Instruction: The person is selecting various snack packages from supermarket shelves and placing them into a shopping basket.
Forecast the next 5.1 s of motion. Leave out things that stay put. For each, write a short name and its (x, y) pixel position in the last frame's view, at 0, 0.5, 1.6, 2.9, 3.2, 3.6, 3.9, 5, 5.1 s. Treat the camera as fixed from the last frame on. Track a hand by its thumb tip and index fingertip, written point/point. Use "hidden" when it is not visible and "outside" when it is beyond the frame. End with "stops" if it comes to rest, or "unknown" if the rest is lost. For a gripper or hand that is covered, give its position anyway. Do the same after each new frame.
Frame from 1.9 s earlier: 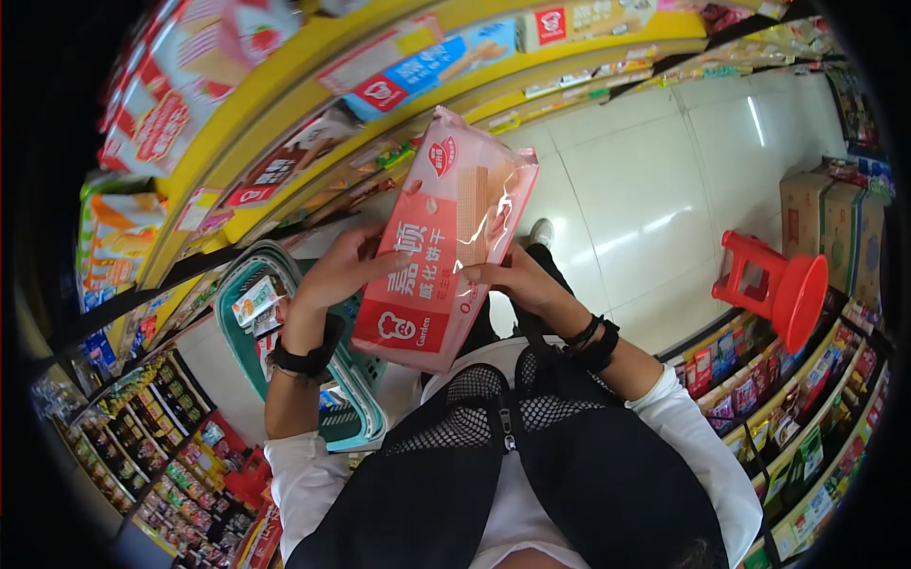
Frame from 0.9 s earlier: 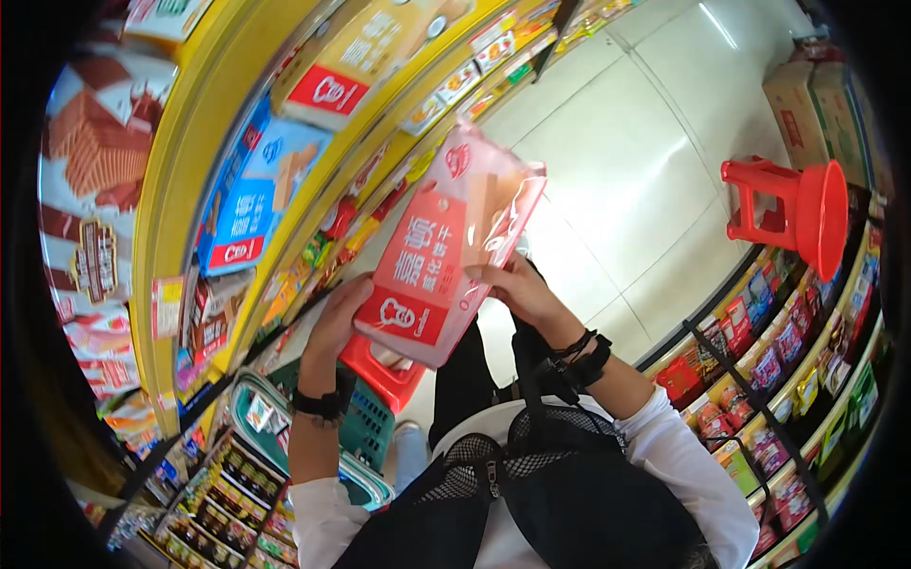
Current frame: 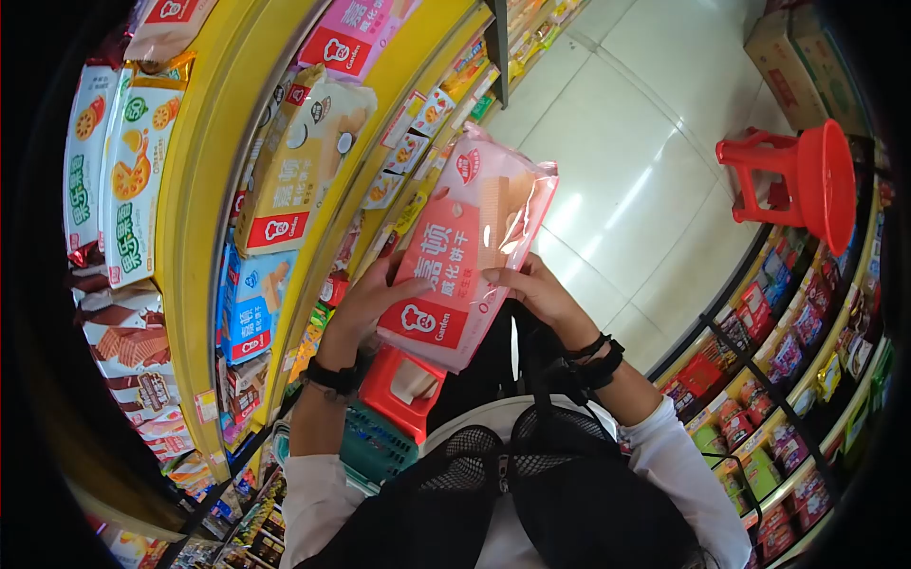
pink Garden wafer package: (467, 248) (474, 171) outside (424, 1) outside outside outside stops
left hand: (428, 283)/(429, 254) (431, 187)/(435, 170) outside (411, 13)/outside (414, 10)/outside (401, 12)/outside (387, 32)/(354, 4) (394, 29)/(361, 3) (391, 27)/outside
right hand: (492, 273)/(481, 261) (495, 204)/(484, 194) (585, 138)/(569, 143) (570, 139)/(555, 146) (565, 138)/(550, 145) (565, 137)/(550, 144) (564, 135)/(550, 145) (549, 134)/(536, 146) (549, 135)/(536, 145)

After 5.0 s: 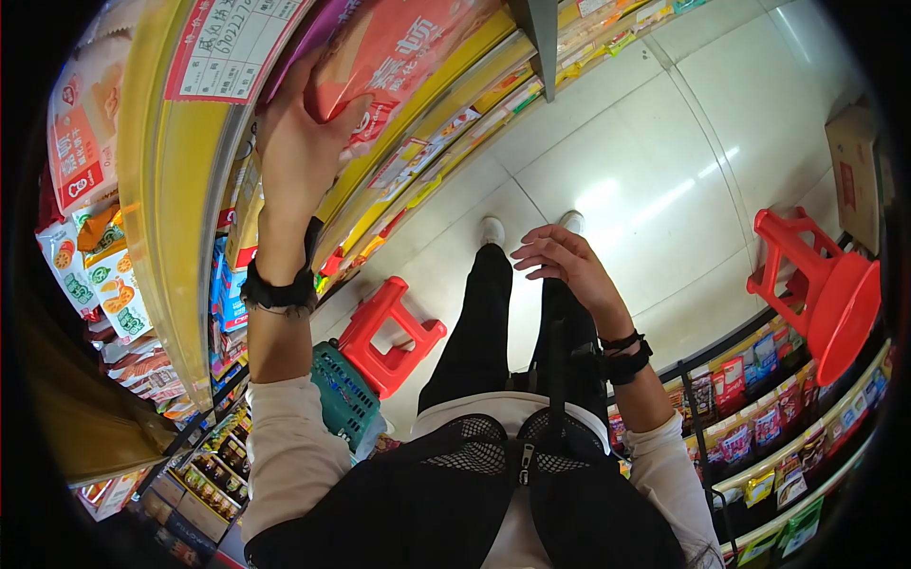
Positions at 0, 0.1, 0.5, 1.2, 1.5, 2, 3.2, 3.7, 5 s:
left hand: (367, 99)/(328, 54) (366, 92)/(329, 46) (356, 91)/(323, 43) (356, 93)/(314, 45) (340, 104)/(298, 56) (308, 157)/(284, 116) (275, 185)/(249, 149) (278, 263)/(275, 253) (324, 128)/(292, 106)
right hand: (543, 240)/(528, 241) (543, 240)/(528, 240) (546, 238)/(530, 238) (560, 234)/(544, 235) (557, 231)/(541, 232) (534, 228)/(520, 228) (504, 239)/(492, 239) (483, 244)/(472, 248) (489, 256)/(480, 257)

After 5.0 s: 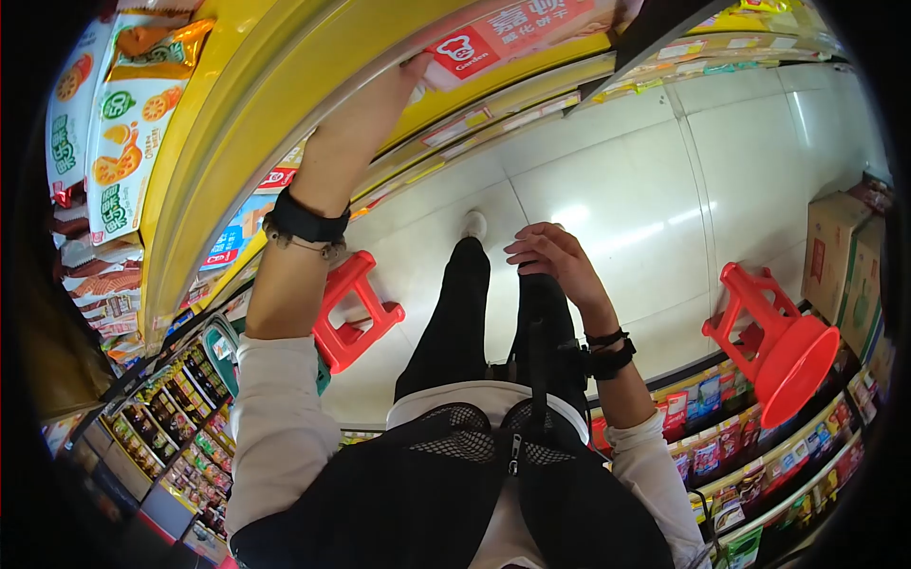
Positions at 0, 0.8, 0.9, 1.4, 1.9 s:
left hand: (430, 62)/(403, 28) (348, 224)/(331, 207) (313, 264)/(301, 251) (230, 272)/(224, 258) (230, 267)/(228, 256)
right hand: (535, 235)/(521, 236) (512, 250)/(498, 252) (491, 259)/(479, 260) (319, 313)/(323, 308) (316, 328)/(321, 324)

